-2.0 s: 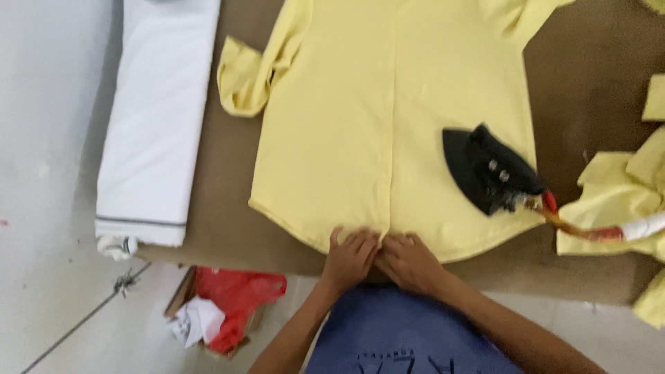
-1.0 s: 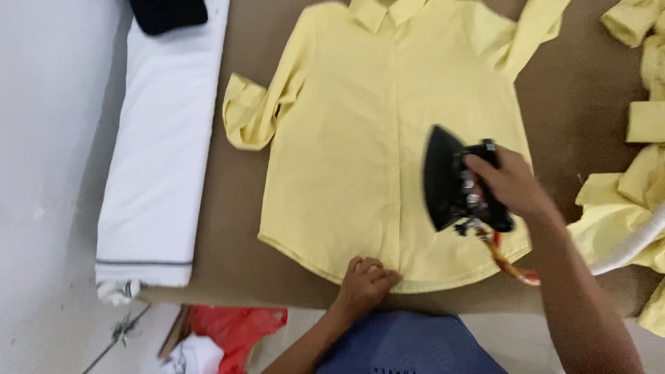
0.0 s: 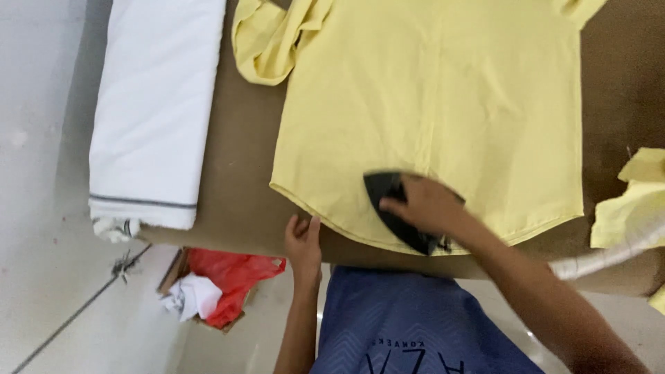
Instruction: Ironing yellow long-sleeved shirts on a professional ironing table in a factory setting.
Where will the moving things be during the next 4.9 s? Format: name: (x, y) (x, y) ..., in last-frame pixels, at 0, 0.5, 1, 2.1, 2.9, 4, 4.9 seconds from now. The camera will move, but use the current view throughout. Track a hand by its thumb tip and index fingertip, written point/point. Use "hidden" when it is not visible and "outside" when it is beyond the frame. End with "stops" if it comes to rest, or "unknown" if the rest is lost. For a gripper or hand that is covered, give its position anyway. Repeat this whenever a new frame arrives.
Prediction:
black steam iron: (407, 211) (394, 241) (354, 224) (314, 199) (308, 122) (363, 174) (479, 78)
yellow long-sleeved shirt: (431, 93) (431, 90) (439, 77) (437, 101) (428, 68) (442, 95) (431, 94)
left hand: (317, 214)/(295, 215) (297, 182)/(292, 190) (277, 164)/(270, 164) outside (273, 171)/(279, 183) (312, 181)/(308, 173) (457, 229)/(468, 207)
right hand: (381, 196)/(398, 186) (369, 253)/(386, 240) (320, 220)/(340, 201) (280, 211)/(298, 196) (266, 108)/(287, 110) (345, 164)/(365, 161) (481, 38)/(510, 31)

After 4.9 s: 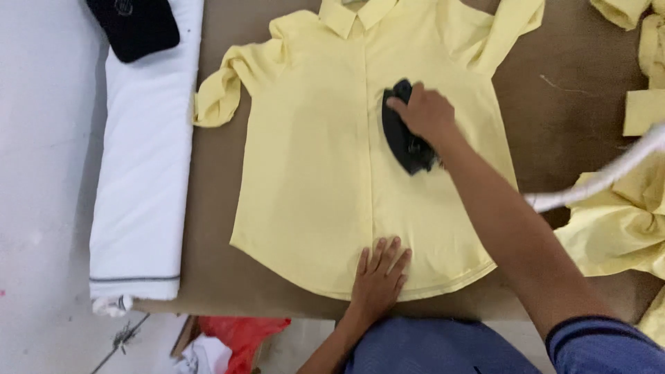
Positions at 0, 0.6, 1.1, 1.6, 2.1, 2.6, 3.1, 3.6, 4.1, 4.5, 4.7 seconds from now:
black steam iron: (409, 130) (386, 233) (393, 271) (469, 181) (559, 105) (569, 106) stops
yellow long-sleeved shirt: (366, 151) (374, 147) (364, 153) (364, 145) (366, 155) (374, 188) (369, 252) (339, 261) (434, 359) outside outside
left hand: (404, 273)/(410, 251) (317, 246)/(310, 229) (294, 248)/(284, 228) (387, 285)/(394, 268) (282, 198)/(268, 188) (236, 271)/(233, 273) (283, 222)/(280, 217) (293, 217)/(282, 204) (415, 322)/(411, 310) outside outside
right hand: (390, 103)/(421, 90) (355, 234)/(380, 221) (360, 269)/(390, 255) (446, 157)/(472, 175) (550, 113)/(573, 93) (507, 274)/(523, 273) (449, 211)/(457, 209) (447, 270)/(463, 270) outside outside outside

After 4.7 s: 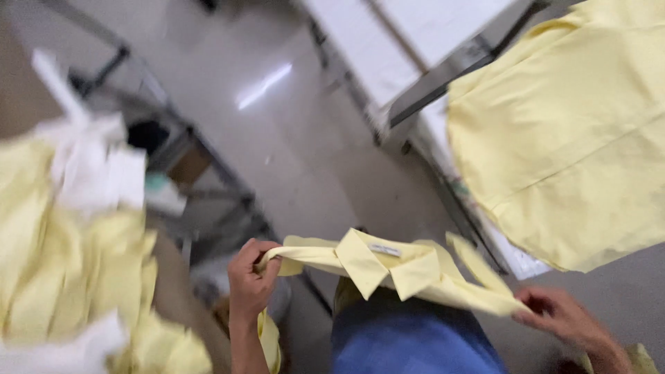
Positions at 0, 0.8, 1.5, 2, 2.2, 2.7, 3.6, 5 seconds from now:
yellow long-sleeved shirt: (384, 270) outside outside hidden hidden hidden hidden hidden
left hand: (277, 253)/(281, 251) outside (272, 287)/(252, 279) outside outside outside outside outside

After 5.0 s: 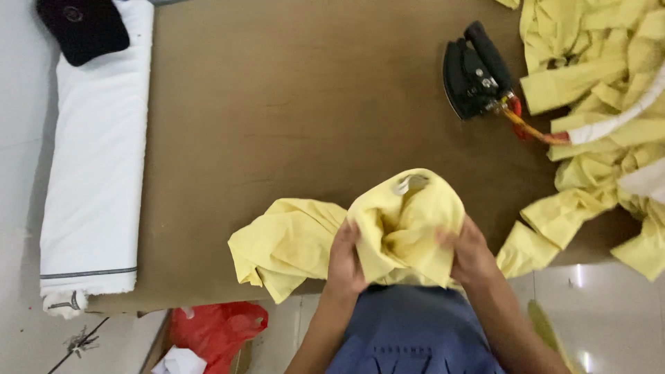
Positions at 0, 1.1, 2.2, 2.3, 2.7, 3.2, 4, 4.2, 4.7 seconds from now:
yellow long-sleeved shirt: (364, 237) (338, 230) outside outside (261, 261) (263, 231) (270, 225) (275, 230) (263, 232)
left hand: (355, 217)/(372, 202) (349, 250)/(346, 254) outside outside (158, 203)/(149, 230) (184, 202)/(201, 200) (208, 200)/(203, 200) (214, 197)/(205, 193) (307, 192)/(285, 174)
right hand: (438, 222)/(432, 204) (441, 235)/(451, 243) (407, 330)/(399, 325) (413, 320)/(409, 314) (463, 187)/(458, 180) (474, 194)/(479, 204) (500, 193)/(507, 197) (484, 179)/(483, 175) (487, 164)/(494, 168)

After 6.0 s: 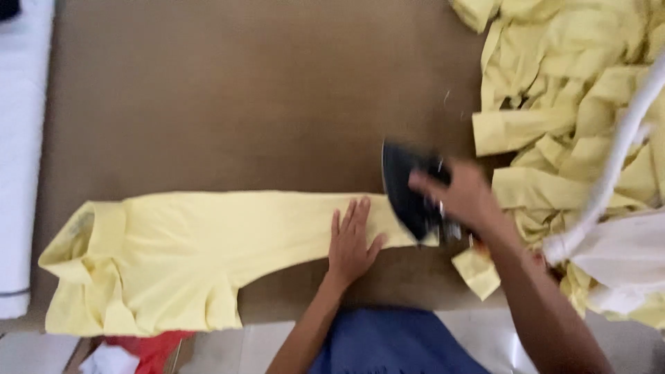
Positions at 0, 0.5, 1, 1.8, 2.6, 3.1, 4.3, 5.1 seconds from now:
black steam iron: (416, 192) (386, 245) (270, 245) (138, 208) (425, 209) (352, 66) stops
yellow long-sleeved shirt: (192, 255) (182, 251) (173, 263) (150, 273) (194, 250) (232, 251) (370, 240) (369, 231)
left hand: (381, 234)/(369, 198) (234, 285)/(248, 263) (161, 250)/(145, 233) (94, 224)/(83, 202) (93, 260)/(80, 256) (235, 226)/(230, 214) (112, 267)/(105, 260) (334, 172)/(322, 171)
right hand: (408, 166)/(432, 168) (358, 257)/(376, 231) (229, 244)/(266, 240) (80, 215)/(119, 199) (414, 181)/(433, 200) (329, 118)/(340, 124) (406, 154)/(404, 143) (375, 115)/(394, 108)

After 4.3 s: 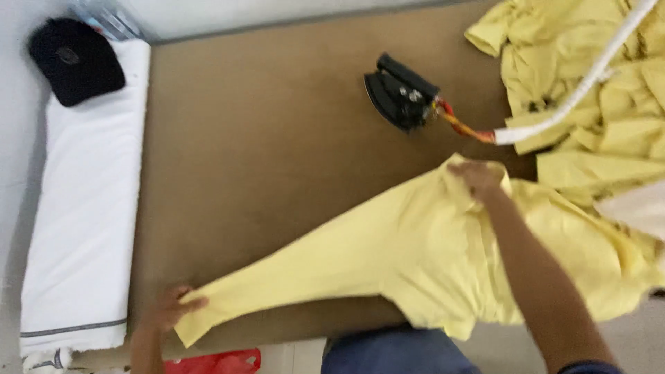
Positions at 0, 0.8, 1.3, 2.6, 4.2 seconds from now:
black steam iron: (400, 95) (400, 95) (411, 83) (394, 110) (361, 121)
yellow long-sleeved shirt: (447, 249) (451, 237) (442, 237) (436, 244) (392, 236)
left hand: (209, 298)/(197, 293) (406, 188)/(392, 190) (401, 181)/(393, 185) (208, 307)/(186, 315) (190, 292)/(184, 290)
right hand: (459, 171)/(454, 162) (440, 134)/(457, 127) (402, 79)/(408, 73) (397, 178)/(399, 163) (359, 121)/(360, 114)

